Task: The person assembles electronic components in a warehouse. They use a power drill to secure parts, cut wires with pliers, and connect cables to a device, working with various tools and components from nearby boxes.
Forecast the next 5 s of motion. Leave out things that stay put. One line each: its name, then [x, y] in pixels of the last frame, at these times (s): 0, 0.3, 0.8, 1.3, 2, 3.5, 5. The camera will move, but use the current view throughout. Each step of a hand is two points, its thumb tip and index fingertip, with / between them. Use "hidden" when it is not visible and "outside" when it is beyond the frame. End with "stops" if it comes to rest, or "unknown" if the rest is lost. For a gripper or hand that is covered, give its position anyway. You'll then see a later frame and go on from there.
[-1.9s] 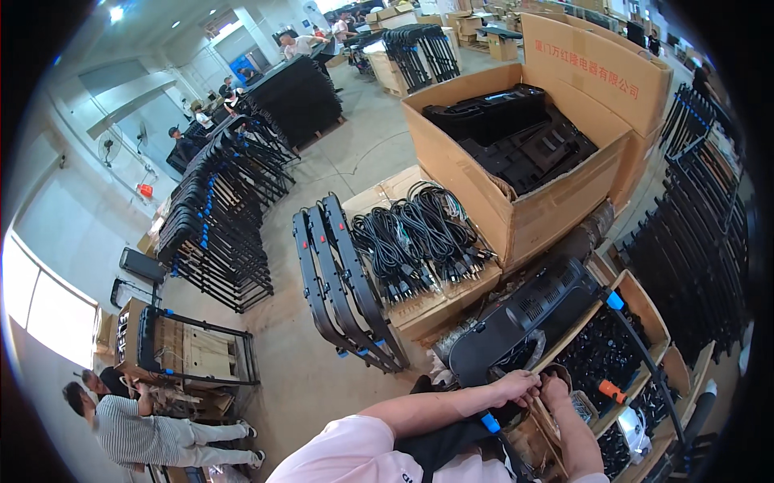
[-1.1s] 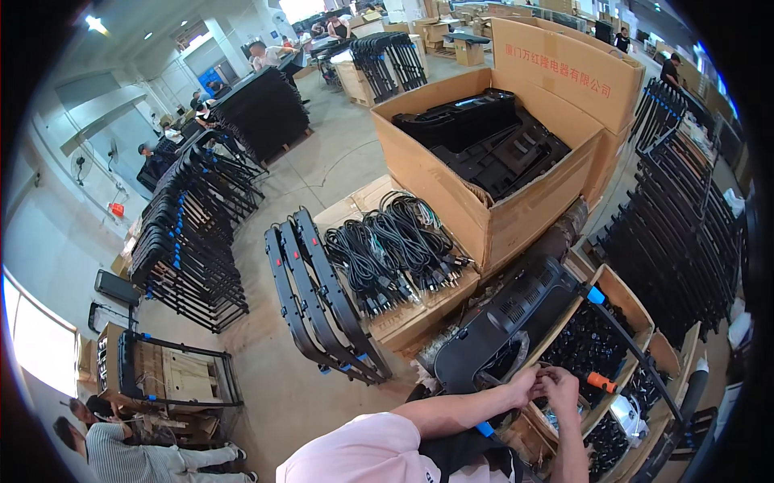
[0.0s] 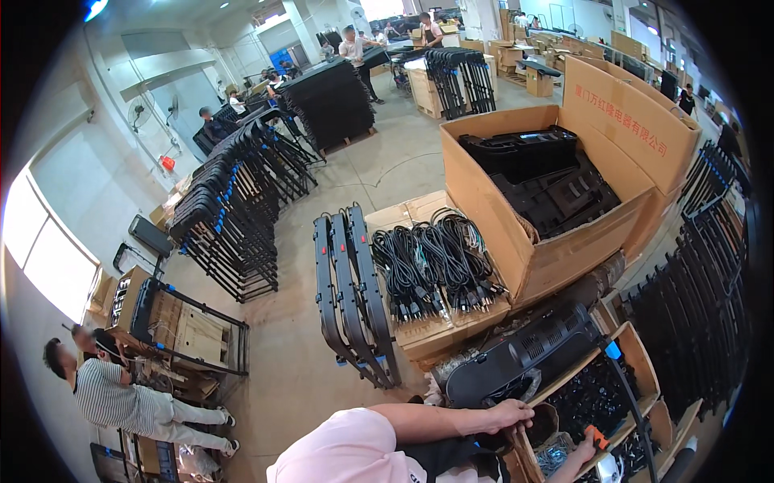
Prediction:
orange pneumatic screwdriver: [596, 437] [597, 428] [603, 415] [585, 386] [577, 337] [568, 290] [555, 299]
left hand: [534, 413]/[533, 418] [527, 411]/[529, 418] [525, 399]/[527, 406] [550, 363]/[553, 371] [544, 346]/[554, 351] [536, 342]/[544, 348] [524, 373]/[530, 384]
right hand: [596, 428]/[590, 435] [596, 419]/[605, 424] [593, 409]/[609, 402] [573, 394]/[597, 382] [568, 358]/[590, 348] [564, 308]/[579, 296] [555, 316]/[571, 305]

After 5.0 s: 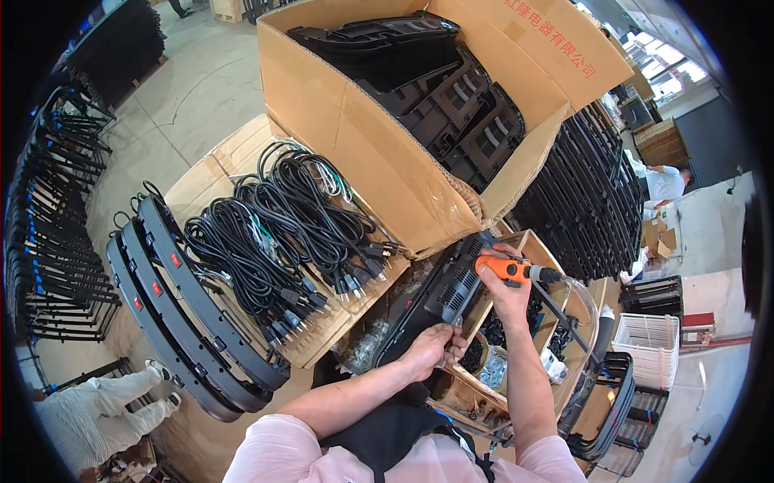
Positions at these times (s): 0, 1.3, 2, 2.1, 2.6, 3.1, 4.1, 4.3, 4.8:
orange pneumatic screwdriver: [502, 269] [500, 365] [467, 343] [464, 342] [464, 345] [460, 345] [461, 378] [458, 378] [452, 382]
left hand: [452, 325]/[462, 335] [417, 334]/[431, 336] [422, 364]/[433, 362] [420, 363]/[432, 360] [407, 357]/[419, 357] [404, 353]/[416, 356] [393, 347]/[403, 350] [391, 346]/[401, 349] [396, 347]/[409, 347]
right hand: [482, 268]/[496, 248] [474, 375]/[492, 345] [441, 350]/[456, 324] [438, 350]/[452, 322] [438, 351]/[451, 326] [431, 351]/[441, 329] [435, 387]/[447, 360] [434, 385]/[446, 360] [429, 384]/[445, 361]

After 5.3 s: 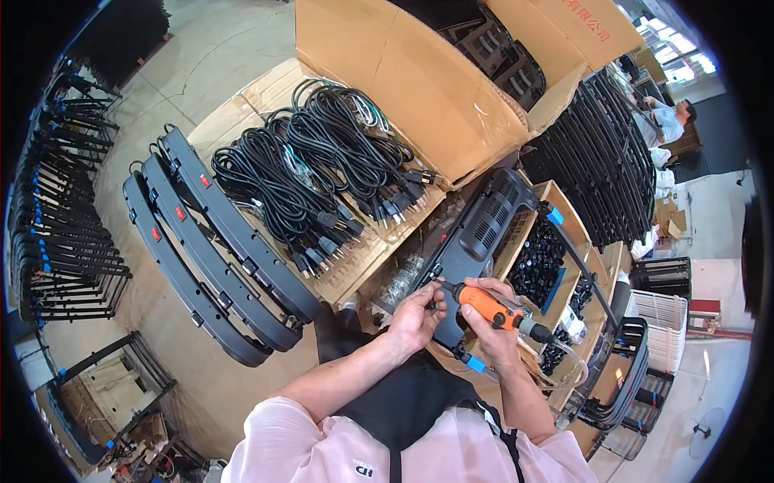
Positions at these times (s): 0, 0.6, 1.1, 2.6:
orange pneumatic screwdriver: [489, 308] [474, 300] [551, 354] [511, 358]
left hand: [429, 286]/[440, 282] [432, 291]/[442, 291] [456, 296]/[466, 293] [482, 362]/[455, 357]
right hand: [466, 310]/[481, 284] [450, 301]/[458, 281] [535, 353]/[553, 331] [502, 397]/[493, 389]

